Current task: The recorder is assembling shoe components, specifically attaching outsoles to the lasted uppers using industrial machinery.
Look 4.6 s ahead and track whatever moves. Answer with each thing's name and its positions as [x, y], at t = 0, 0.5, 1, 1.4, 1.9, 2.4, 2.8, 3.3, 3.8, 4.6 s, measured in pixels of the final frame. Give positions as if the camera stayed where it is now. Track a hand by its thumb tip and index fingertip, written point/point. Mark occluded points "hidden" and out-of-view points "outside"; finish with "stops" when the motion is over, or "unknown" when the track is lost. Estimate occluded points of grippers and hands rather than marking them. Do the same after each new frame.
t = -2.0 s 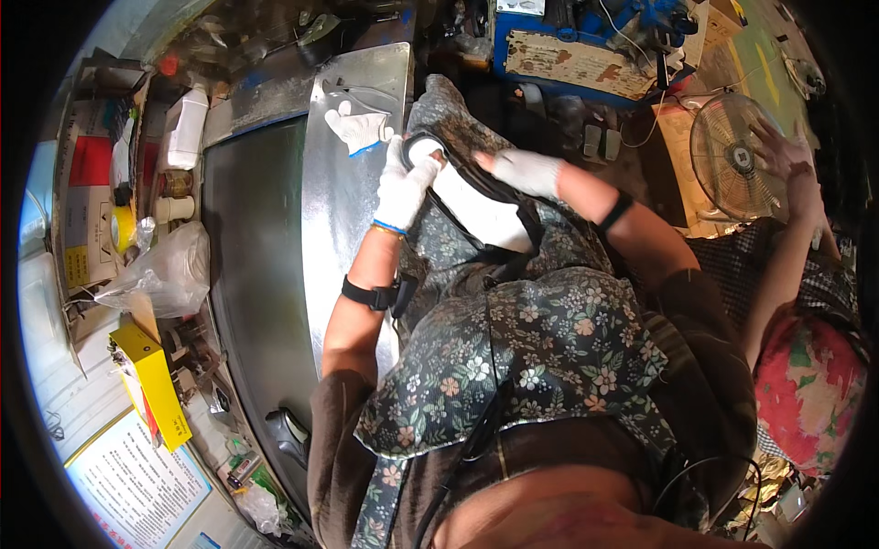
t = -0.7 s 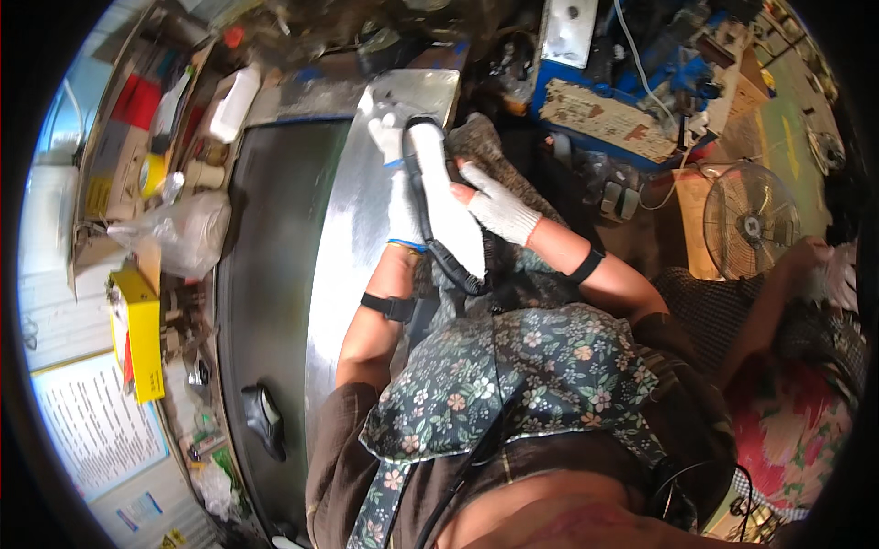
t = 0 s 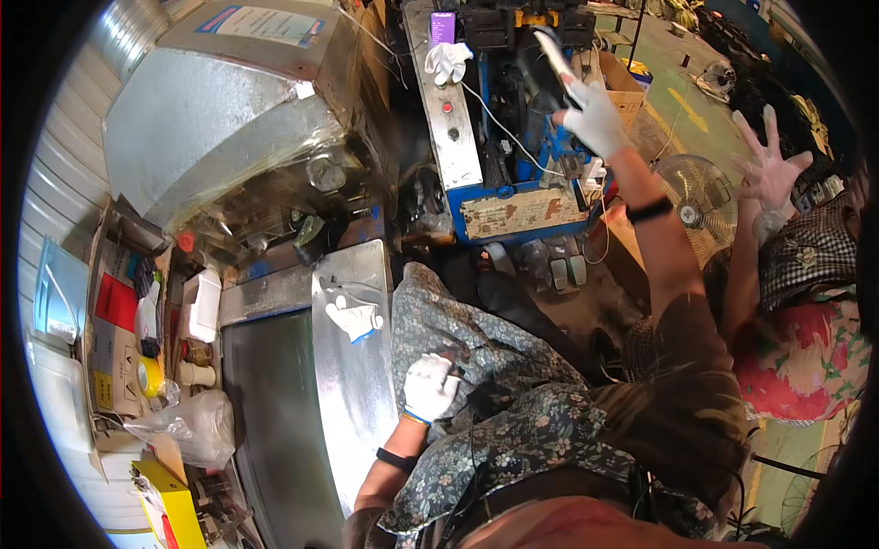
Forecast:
black leather shoe on a last with white insole: [547, 71] [553, 53] [548, 44] [541, 32] [538, 26] [541, 26] [542, 24] [543, 23] [543, 24] [552, 56]
right hand: [561, 117]/[569, 78] [555, 85]/[554, 60] [548, 77]/[549, 54] [536, 54]/[540, 34] [537, 47]/[542, 30] [536, 46]/[543, 32] [538, 33]/[551, 18] [538, 34]/[548, 23] [538, 38]/[554, 27] [553, 91]/[565, 62]

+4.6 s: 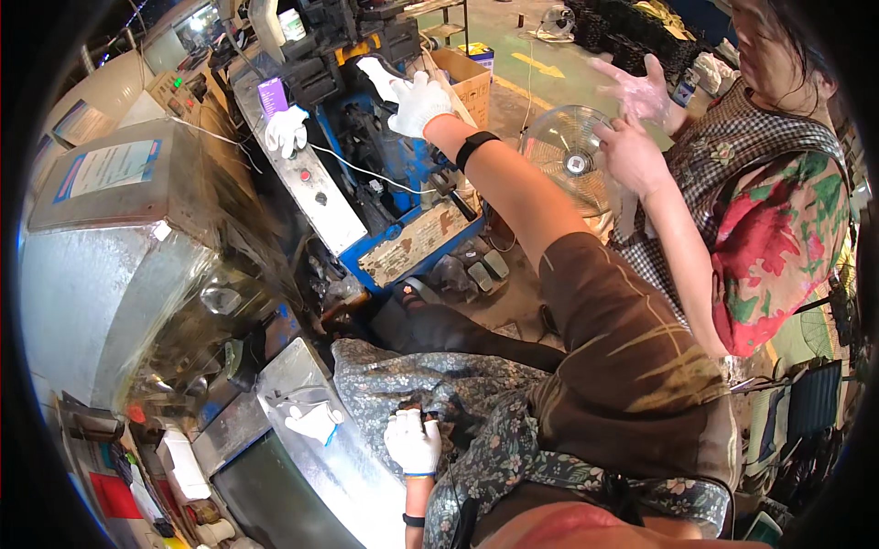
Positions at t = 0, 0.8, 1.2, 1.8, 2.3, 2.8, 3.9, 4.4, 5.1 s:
black leather shoe on a last with white insole: [383, 82] [381, 85] [347, 253] [446, 427] [279, 336] [260, 329] stops
left hand: [428, 421]/[417, 413] [428, 418]/[417, 412] [380, 403]/[377, 382] [401, 445]/[386, 424] [351, 436]/[325, 428] [347, 439]/[323, 430] [428, 400]/[415, 386] stops
right hand: [395, 118]/[398, 83] [399, 125]/[400, 91] [407, 309]/[391, 252] [451, 389]/[438, 403] [284, 346]/[289, 319] [320, 369]/[316, 352] [424, 400]/[417, 388] stops

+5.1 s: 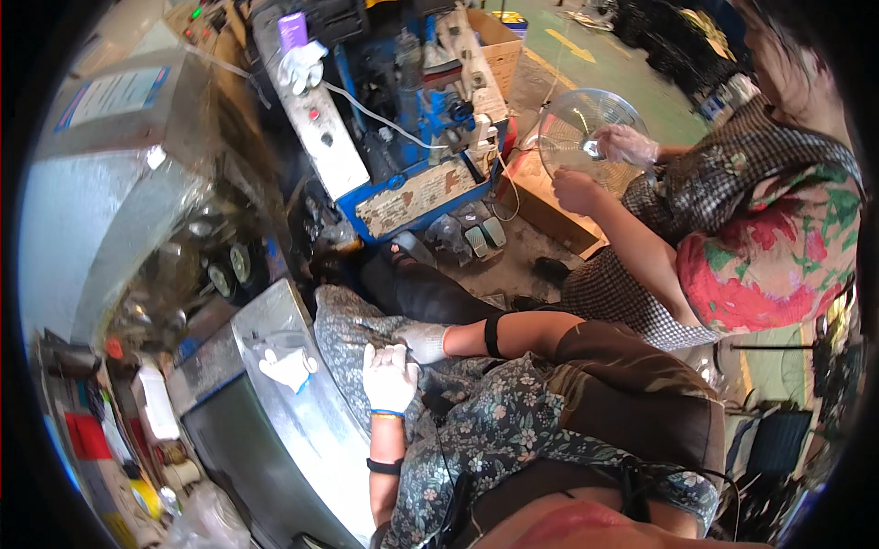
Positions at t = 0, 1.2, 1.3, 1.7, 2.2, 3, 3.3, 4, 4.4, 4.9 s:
black leather shoe on a last with white insole: hidden outside outside [312, 454] [380, 393] [381, 400] [375, 400] [393, 387] [366, 400] [367, 395]
left hand: [416, 366]/[404, 347] outside outside [348, 485]/[363, 444] [366, 351]/[321, 329] [344, 371]/[319, 354] [348, 369]/[323, 356] [331, 367]/[314, 346] [313, 378]/[305, 383] [332, 413]/[334, 404]
right hand: [407, 362]/[402, 353] [419, 349]/[408, 339] [411, 345]/[405, 338] [317, 374]/[252, 323] [343, 338]/[324, 327] [383, 337]/[389, 351] [372, 367]/[391, 364] [379, 385]/[369, 354] [354, 407]/[351, 358] [360, 399]/[350, 354]

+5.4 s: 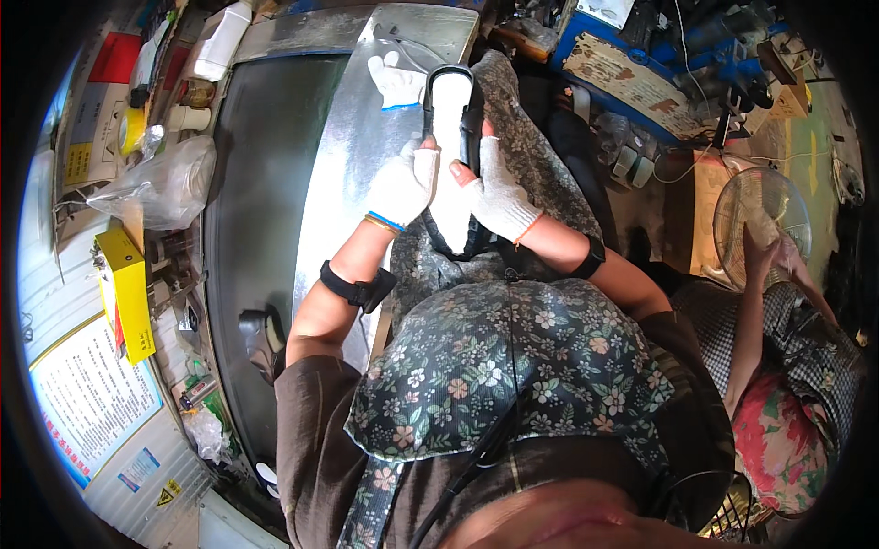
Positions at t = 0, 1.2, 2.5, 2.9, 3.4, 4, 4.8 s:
black leather shoe on a last with white insole: [452, 162] [491, 137] hidden hidden hidden [798, 70] [798, 70]
black leather shoe on a last with white insole: [262, 343] [262, 343] [262, 343] [262, 343] [262, 312] [255, 261] [537, 215]
left hand: [429, 148]/[418, 142] [426, 107]/[447, 86] [475, 203]/[473, 190] [333, 228]/[331, 219] [269, 295]/[262, 308] [273, 289]/[287, 268] [410, 93]/[433, 88]
right hand: [452, 166]/[488, 121] [509, 187]/[512, 117] unknown

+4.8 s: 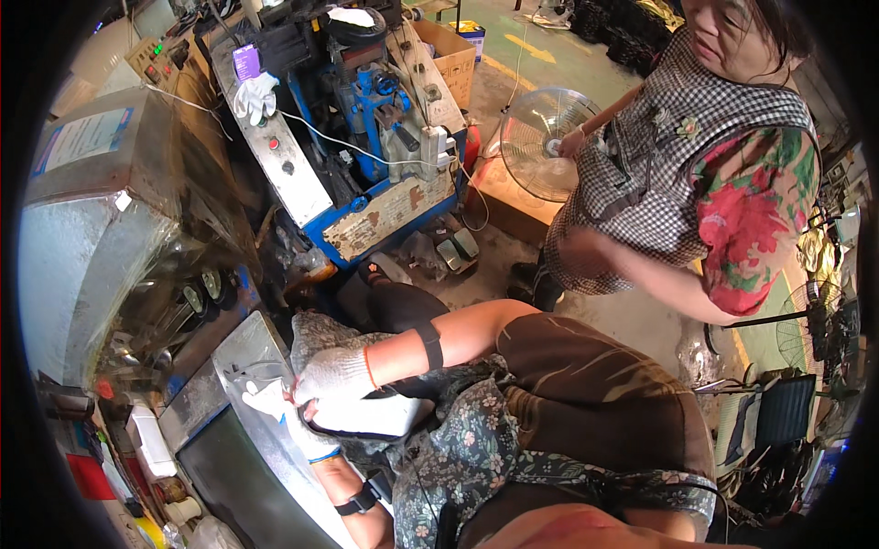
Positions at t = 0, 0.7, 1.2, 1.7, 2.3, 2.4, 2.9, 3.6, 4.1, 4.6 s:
black leather shoe on a last with white insole: [354, 23] [354, 23] [354, 23] [354, 23] [354, 23] [354, 23] [354, 23] [360, 46] [315, 158] [398, 430]
black leather shoe on a last with white insole: [364, 416] [353, 402] [358, 412] [369, 409] [349, 421] [343, 421] [348, 411] [312, 481] [319, 478] [319, 478]
left hand: [280, 401]/[288, 383] [324, 389]/[299, 377] [322, 396]/[305, 385] [324, 396]/[306, 384] [308, 401]/[309, 412] [303, 401]/[300, 410] [364, 422]/[338, 427] [401, 499]/[355, 496] [370, 389]/[351, 365] [381, 440]/[359, 419]
right hand: [312, 419]/[309, 405] [367, 377]/[381, 374] [343, 385]/[364, 381] [370, 388]/[381, 376] [345, 423]/[337, 377] [343, 418]/[338, 374] [356, 409]/[338, 370] [364, 74]/[366, 42] [370, 220]/[365, 151] [417, 408]/[395, 400]

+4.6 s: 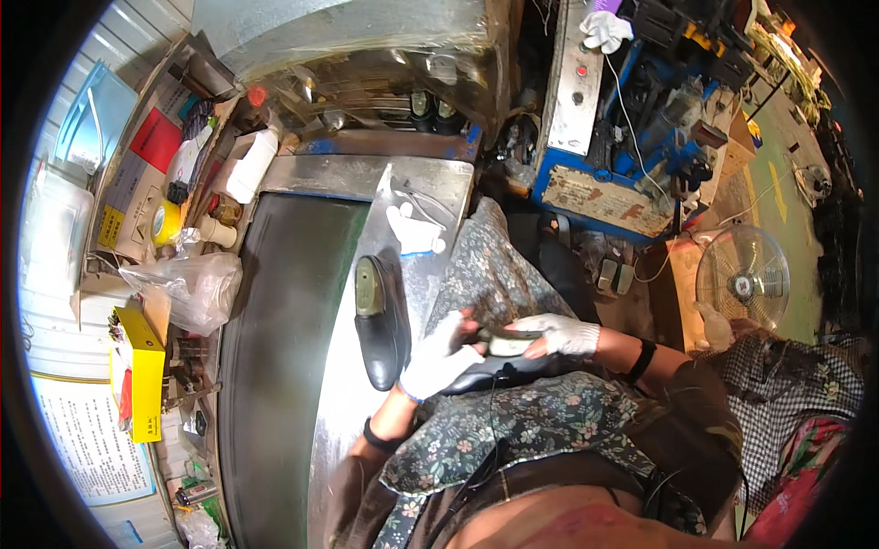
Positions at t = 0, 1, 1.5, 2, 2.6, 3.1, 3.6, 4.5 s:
black leather shoe on a last with white insole: [497, 357] [380, 127] stops
black leather shoe on a last with white insole: [376, 323] [413, 272] [714, 77] [711, 78] [715, 73] [706, 48] [708, 43] [712, 41]
left hand: [472, 350]/[469, 318] [374, 270]/[393, 259] [461, 337]/[463, 313] [460, 326]/[461, 307] [459, 317]/[459, 308] [455, 310]/[458, 308] stops
right hand: [521, 356]/[503, 333] [423, 319]/[428, 260] [704, 112]/[719, 89] [698, 105]/[710, 82] [698, 100]/[711, 81] [695, 65]/[707, 53] [698, 59]/[710, 46] [700, 48]/[709, 38]

